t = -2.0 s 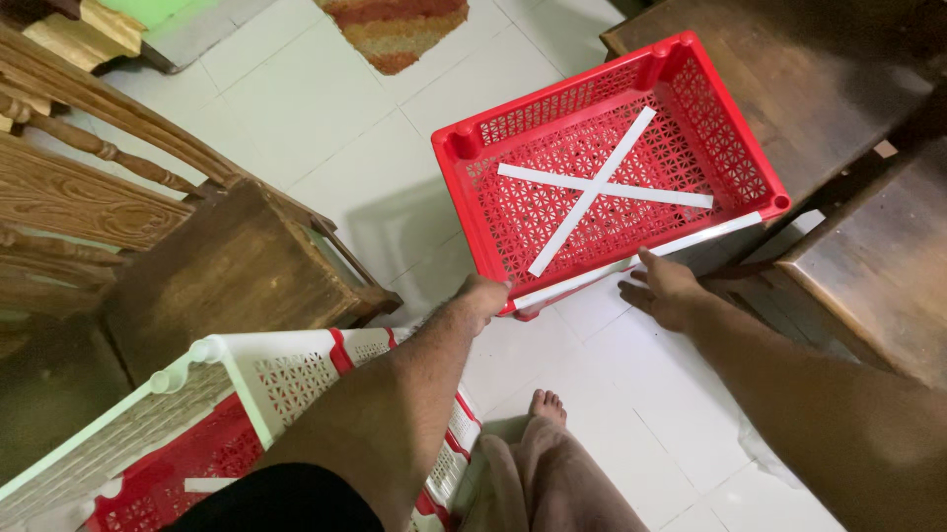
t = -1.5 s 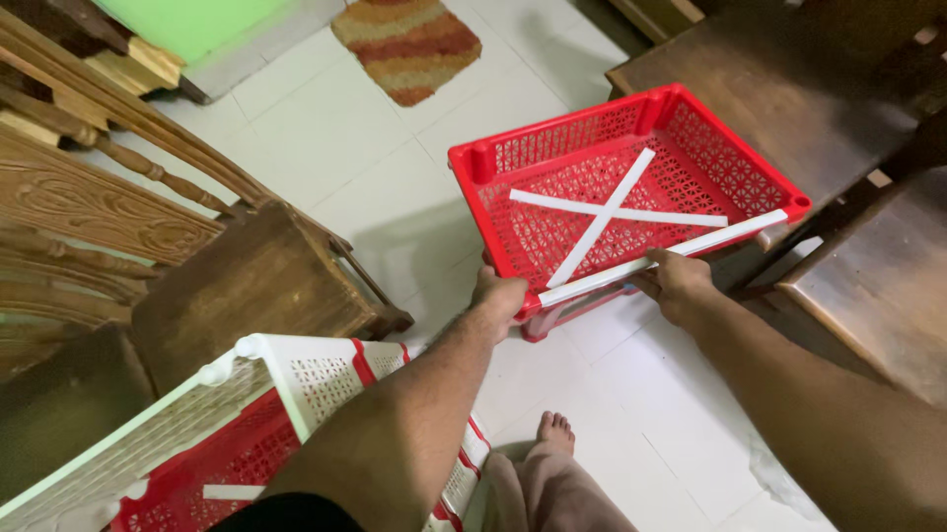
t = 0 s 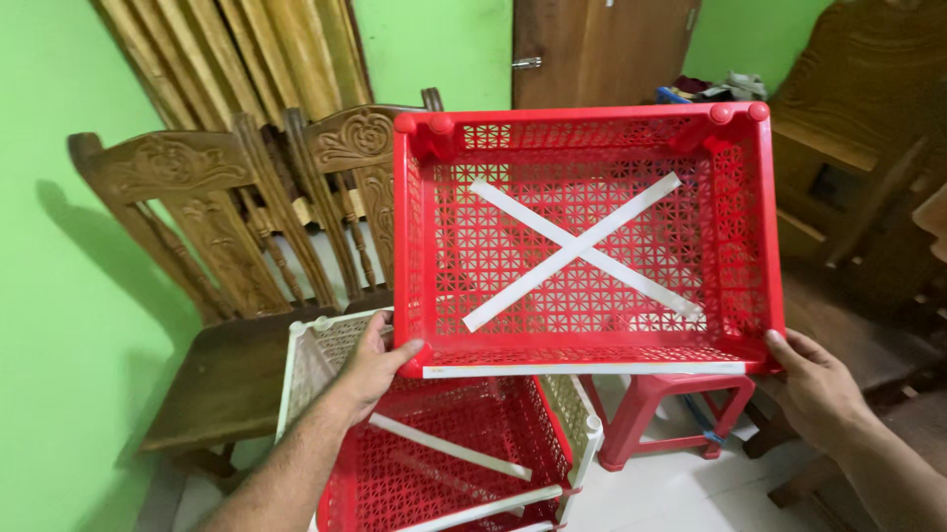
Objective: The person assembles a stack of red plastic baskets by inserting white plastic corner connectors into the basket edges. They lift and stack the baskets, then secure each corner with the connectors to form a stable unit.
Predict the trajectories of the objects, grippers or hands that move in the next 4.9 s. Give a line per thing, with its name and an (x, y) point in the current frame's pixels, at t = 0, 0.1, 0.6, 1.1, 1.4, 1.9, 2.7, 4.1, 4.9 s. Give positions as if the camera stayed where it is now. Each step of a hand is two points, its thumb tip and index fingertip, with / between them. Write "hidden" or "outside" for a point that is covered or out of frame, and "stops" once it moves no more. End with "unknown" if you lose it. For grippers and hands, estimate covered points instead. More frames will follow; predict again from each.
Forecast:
red plastic basket with white X: (583, 244) (568, 250) (543, 301) (518, 346) (489, 384) (433, 420) (422, 405) (425, 417) (420, 420)
left hand: (420, 340)/(411, 314) (407, 355)/(396, 328) (377, 457)/(361, 429) (325, 491)/(310, 474) (276, 480)/(273, 481) (225, 495)/(229, 495) (245, 479)/(246, 477) outside/(260, 522) outside
right hand: (779, 331)/(759, 329) (764, 336)/(744, 332) (745, 374)/(723, 366) (727, 383)/(708, 386) (696, 364)/(694, 376) (634, 407)/(634, 417) (633, 405)/(614, 403) (609, 442)/(607, 447) (615, 444)/(610, 452)

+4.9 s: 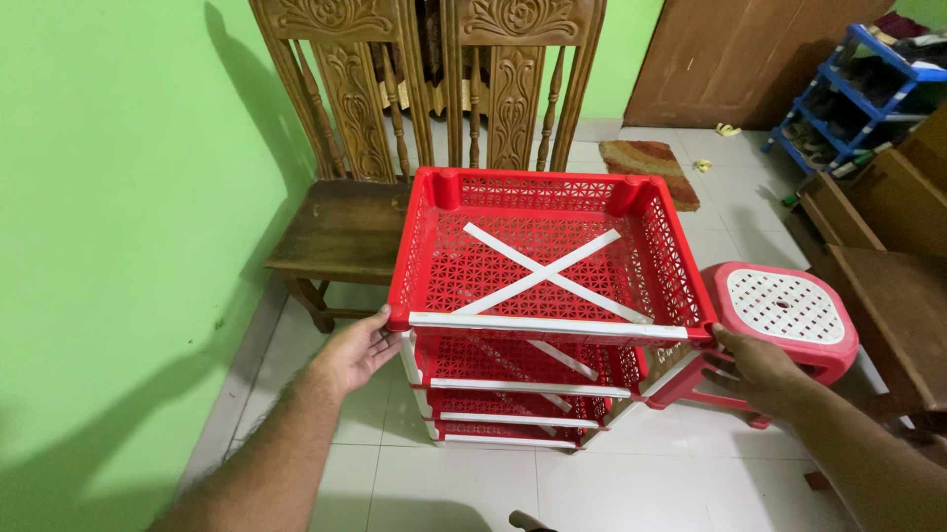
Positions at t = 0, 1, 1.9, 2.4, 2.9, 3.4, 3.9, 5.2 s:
red plastic basket with white X: (545, 263) (543, 259) (544, 269) (553, 269) (554, 266) (545, 273) (538, 290) (545, 291)
left hand: (387, 308)/(395, 316) (390, 303)/(408, 319) (609, 341)/(593, 319) (698, 341)/(676, 356) (708, 335)/(680, 353) (644, 300)/(623, 299) (455, 209)/(445, 182) (453, 222)/(441, 208)
right hand: (719, 328)/(708, 336) (727, 324)/(712, 329) (724, 342)/(700, 351) (724, 342)/(695, 358) (717, 340)/(689, 351) (701, 299)/(686, 304) (644, 211)/(648, 188) (632, 223)/(635, 215)

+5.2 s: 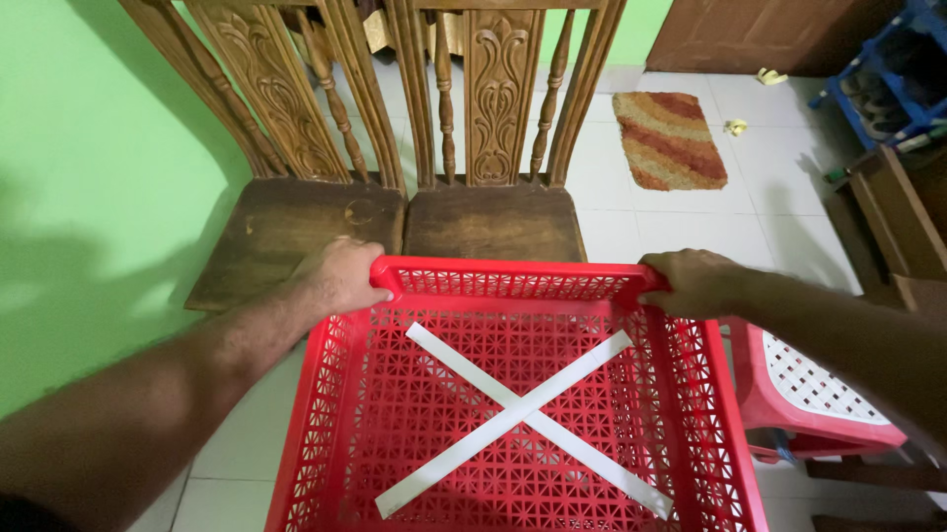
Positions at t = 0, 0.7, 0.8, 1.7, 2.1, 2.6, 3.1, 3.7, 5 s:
left hand: (389, 300)/(374, 274) (383, 301)/(370, 267) (372, 306)/(358, 270) (358, 263)/(371, 279) (353, 262)/(369, 281) (394, 275)/(379, 273) (383, 282)/(376, 283) (371, 274)/(375, 281) (362, 282)/(363, 262)
right hand: (645, 303)/(650, 283) (632, 265)/(645, 262) (631, 267)/(643, 263) (660, 256)/(635, 286) (658, 265)/(642, 288) (624, 282)/(629, 278) (639, 280)/(632, 284) (645, 277)/(636, 286) (635, 277)/(636, 272)

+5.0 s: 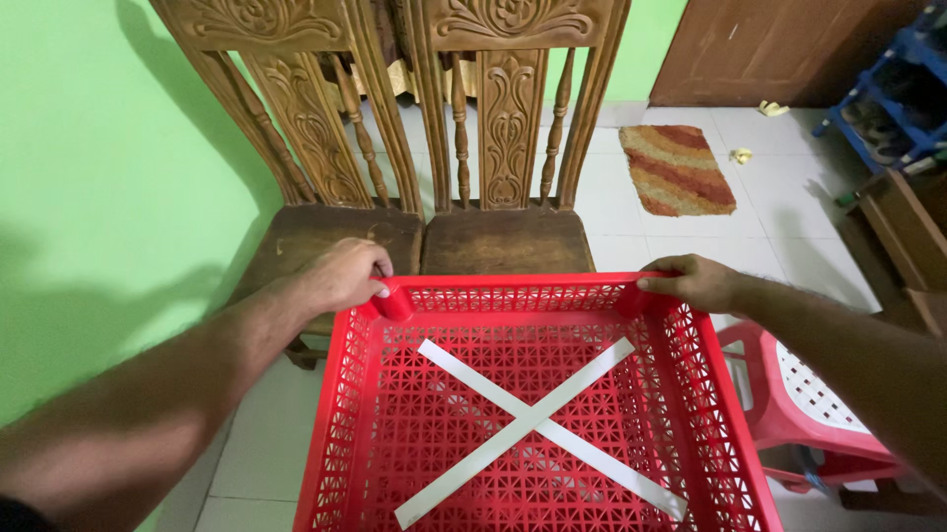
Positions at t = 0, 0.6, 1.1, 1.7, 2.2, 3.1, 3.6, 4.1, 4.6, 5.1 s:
left hand: (384, 293)/(384, 275) (386, 305)/(384, 280) (387, 311)/(382, 290) (387, 310)/(382, 291) (403, 294)/(391, 300) (434, 284)/(379, 315) (518, 271)/(486, 280) (645, 272)/(640, 293) (642, 279)/(637, 277) (636, 286)/(647, 283)
right hand: (639, 284)/(641, 282) (638, 285)/(639, 287) (637, 287)/(640, 285) (638, 290)/(638, 287) (641, 276)/(640, 296) (652, 266)/(665, 294) (679, 269)/(649, 297) (681, 268)/(656, 287) (674, 272)/(653, 286) (651, 275)/(639, 284)

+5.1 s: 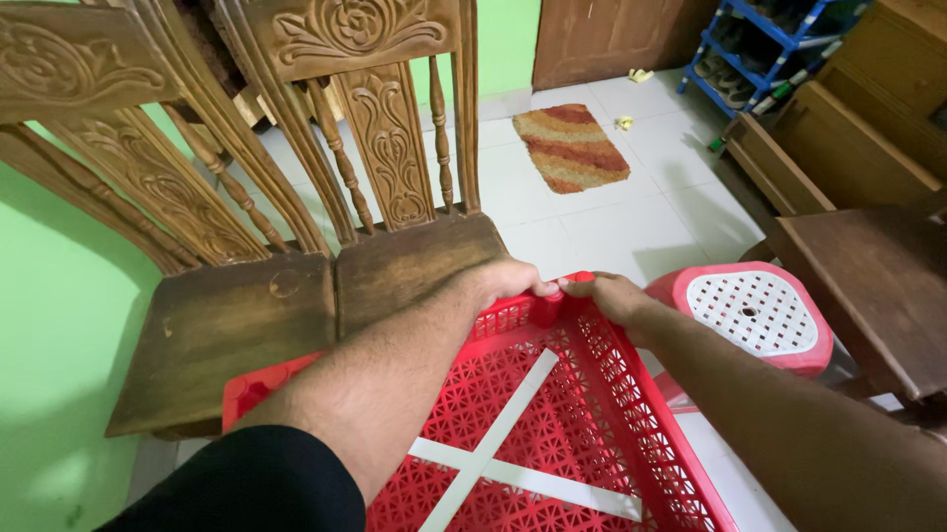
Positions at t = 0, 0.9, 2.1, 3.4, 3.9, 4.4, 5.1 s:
red plastic basket with white X: (476, 454) (478, 446) outside (567, 465) (586, 445) (591, 445) (565, 479)
red and white stacked basket rack: hidden hidden hidden (573, 380) (585, 371) (590, 368) (569, 382)
left hand: (556, 292)/(567, 285) (571, 279)/(562, 298) (668, 369)/(619, 371) (668, 428)/(627, 415) (688, 451)/(660, 406) (666, 459)/(649, 430) (653, 443)/(632, 433)
right hand: (566, 282)/(558, 290) (585, 282)/(586, 298) (714, 386)/(698, 374) (673, 428)/(660, 422) (688, 426)/(650, 394) (678, 413)/(648, 386) (682, 440)/(662, 439)

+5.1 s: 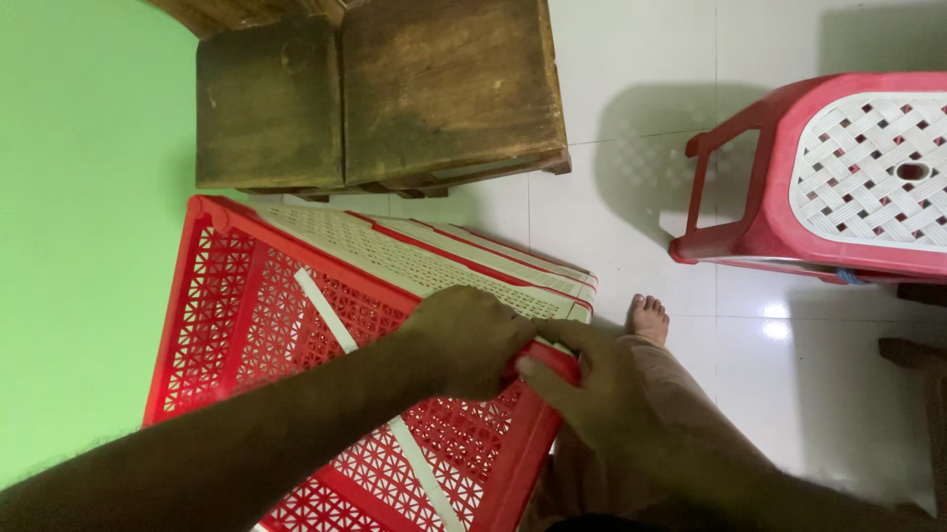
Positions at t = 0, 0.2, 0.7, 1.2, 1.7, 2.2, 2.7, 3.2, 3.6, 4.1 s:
red plastic basket with white X: (363, 392) (362, 391) (356, 392) (357, 400) (344, 395) (323, 412) (327, 414) stops
red and white stacked basket rack: (444, 266) (439, 264) (428, 262) (416, 266) (427, 272) (366, 270) (360, 264) (343, 268) (334, 265) (347, 271)
left hand: (512, 371)/(503, 347) (506, 380)/(501, 347) (514, 354)/(531, 325) (502, 376)/(511, 346) (496, 383)/(504, 338) (493, 386)/(481, 332) (486, 396)/(481, 340) (484, 384)/(481, 333) (481, 383)/(474, 339) (481, 373)/(477, 330)
right hand: (551, 381)/(555, 356) (557, 302)/(548, 292) (539, 306)/(542, 314) (534, 307)/(548, 323) (533, 337)/(521, 322) (499, 397)/(521, 349) (490, 369)/(522, 356) (486, 383)/(517, 353) (487, 379)/(518, 349) (496, 378)/(520, 352)

